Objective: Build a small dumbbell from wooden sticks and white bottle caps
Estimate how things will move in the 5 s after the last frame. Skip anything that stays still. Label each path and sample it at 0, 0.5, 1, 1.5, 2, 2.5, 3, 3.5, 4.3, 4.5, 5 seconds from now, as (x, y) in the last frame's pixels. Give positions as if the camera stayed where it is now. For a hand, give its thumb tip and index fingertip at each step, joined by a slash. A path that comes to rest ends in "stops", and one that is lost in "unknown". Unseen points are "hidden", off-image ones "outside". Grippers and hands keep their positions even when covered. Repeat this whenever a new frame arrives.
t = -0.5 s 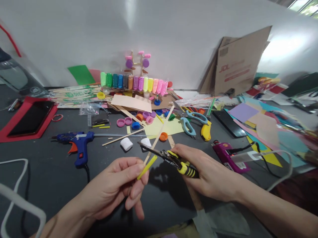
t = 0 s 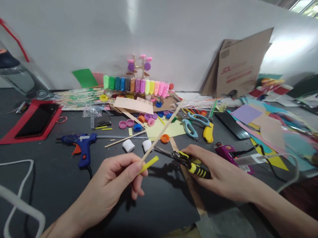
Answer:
black and yellow shears: (183, 159) (170, 168) (168, 171) (168, 171) (168, 171) (168, 171) (168, 171) (169, 170) (180, 171) (197, 154) (149, 111)
long wooden stick: (161, 132) (175, 143) (151, 155) (152, 157) (149, 155) (157, 150) (156, 149) (161, 148) (161, 148) hidden hidden
short wooden stick piece: hidden hidden hidden hidden hidden (142, 154) (145, 161) (141, 154) (133, 158) (144, 138) (94, 108)
left hand: (144, 161)/(145, 178) (144, 166)/(146, 171) (144, 160)/(144, 167) (143, 162)/(140, 168) (139, 159)/(138, 167) (140, 155)/(136, 168) (143, 160)/(146, 166) (138, 157)/(142, 161) (122, 162)/(134, 169) (131, 148)/(143, 148) (97, 105)/(104, 111)
right hand: (191, 173)/(179, 156) (186, 172)/(171, 167) (157, 151)/(157, 154) (155, 154)/(156, 159) (155, 153)/(153, 157) (161, 150)/(159, 154) (162, 150)/(162, 153) (188, 187)/(177, 161) (202, 187)/(181, 159) (199, 178)/(187, 139) (164, 139)/(149, 97)

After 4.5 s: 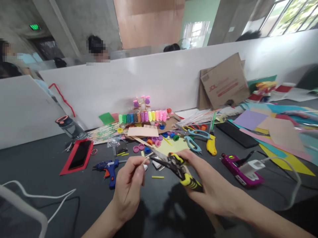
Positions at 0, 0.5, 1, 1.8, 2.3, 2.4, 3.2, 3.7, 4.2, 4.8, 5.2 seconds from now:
black and yellow shears: (176, 166) (145, 147) (146, 145) (148, 147) (149, 146) (148, 146) (150, 146) (151, 147) (150, 147) (152, 143) (151, 148)
short wooden stick piece: (146, 160) (122, 149) (126, 144) stops
left hand: (140, 166)/(147, 165) (123, 148)/(126, 149) (128, 140)/(129, 149) (127, 144)/(128, 147) (125, 144)/(128, 148) (126, 143)/(127, 148) (124, 142)/(130, 146) (125, 144)/(131, 152) (124, 142)/(128, 154) (124, 142)/(130, 154) (125, 143)/(126, 149)
right hand: (189, 184)/(174, 157) (160, 159)/(145, 137) (160, 157)/(148, 136) (162, 156)/(151, 138) (161, 155)/(150, 141) (161, 154)/(150, 140) (162, 154)/(152, 139) (166, 154)/(152, 140) (162, 154)/(152, 139) (162, 151)/(154, 141) (161, 154)/(153, 141)

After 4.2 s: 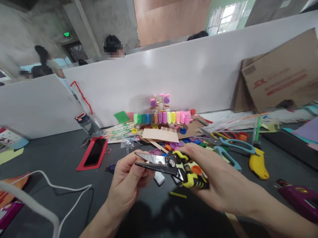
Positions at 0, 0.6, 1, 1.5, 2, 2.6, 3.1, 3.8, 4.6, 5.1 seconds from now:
black and yellow shears: (177, 166) (181, 162) (178, 166) (179, 163) (178, 167) (178, 166) (181, 163) (177, 165) (180, 160) (179, 162)
short wooden stick piece: (147, 163) (148, 162) (145, 162) (144, 162) (145, 162) (144, 162) (148, 164) (145, 161) (138, 153) (143, 156)
left hand: (142, 157)/(147, 174) (143, 157)/(150, 175) (143, 158)/(145, 168) (141, 160)/(145, 168) (143, 159)/(143, 166) (144, 160)/(143, 165) (145, 162)/(145, 165) (144, 160)/(143, 165) (135, 149)/(133, 154) (142, 152)/(141, 152)
right hand: (191, 175)/(177, 152) (193, 170)/(181, 155) (190, 175)/(178, 155) (193, 171)/(180, 156) (191, 174)/(180, 154) (191, 176)/(178, 156) (192, 172)/(180, 155) (193, 170)/(181, 159) (191, 171)/(182, 152) (192, 171)/(180, 153)

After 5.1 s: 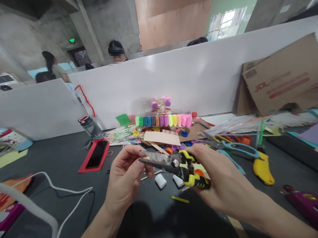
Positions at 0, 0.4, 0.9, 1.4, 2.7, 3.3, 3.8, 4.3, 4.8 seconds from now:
short wooden stick piece: (146, 159) (147, 161) (147, 161) (147, 161) (147, 161) (148, 164) (145, 163) (146, 166) (147, 166)
left hand: (145, 155)/(143, 154) (145, 157)/(148, 159) (146, 157)/(147, 161) (144, 155)/(147, 165) (148, 156)/(145, 162) (149, 158)/(147, 167) (143, 161)/(146, 171) (142, 158)/(147, 172) (141, 159)/(143, 176)

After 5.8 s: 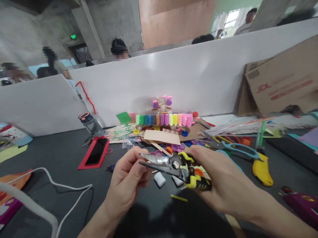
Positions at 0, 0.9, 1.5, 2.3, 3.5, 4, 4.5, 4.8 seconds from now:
left hand: (143, 157)/(148, 164) (144, 157)/(144, 161) (145, 157)/(145, 161) (145, 155)/(143, 157) (145, 156)/(146, 165) stops

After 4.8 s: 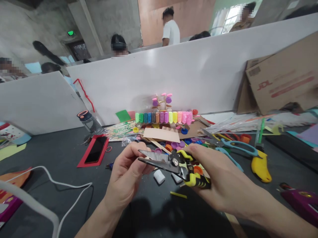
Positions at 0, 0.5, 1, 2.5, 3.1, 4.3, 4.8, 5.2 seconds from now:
black and yellow shears: (180, 165) (182, 163) (180, 166) (180, 165) (186, 155) (181, 167) (182, 164) (182, 167)
short wooden stick piece: (147, 158) (145, 158) (145, 158) (142, 156) (138, 152) (147, 161) (144, 156) (143, 158)
left hand: (148, 153)/(145, 161) (145, 153)/(145, 165) (145, 152)/(145, 168) (140, 151)/(145, 167) (137, 146)/(140, 152) (146, 155)/(145, 161) (143, 153)/(145, 163) (143, 154)/(145, 166)
right hand: (193, 175)/(182, 159) (192, 171)/(181, 156) (192, 174)/(182, 162) (192, 174)/(186, 169) (193, 167)/(187, 157) (195, 176)/(186, 162) (193, 174)/(182, 157) (193, 173)/(182, 160)

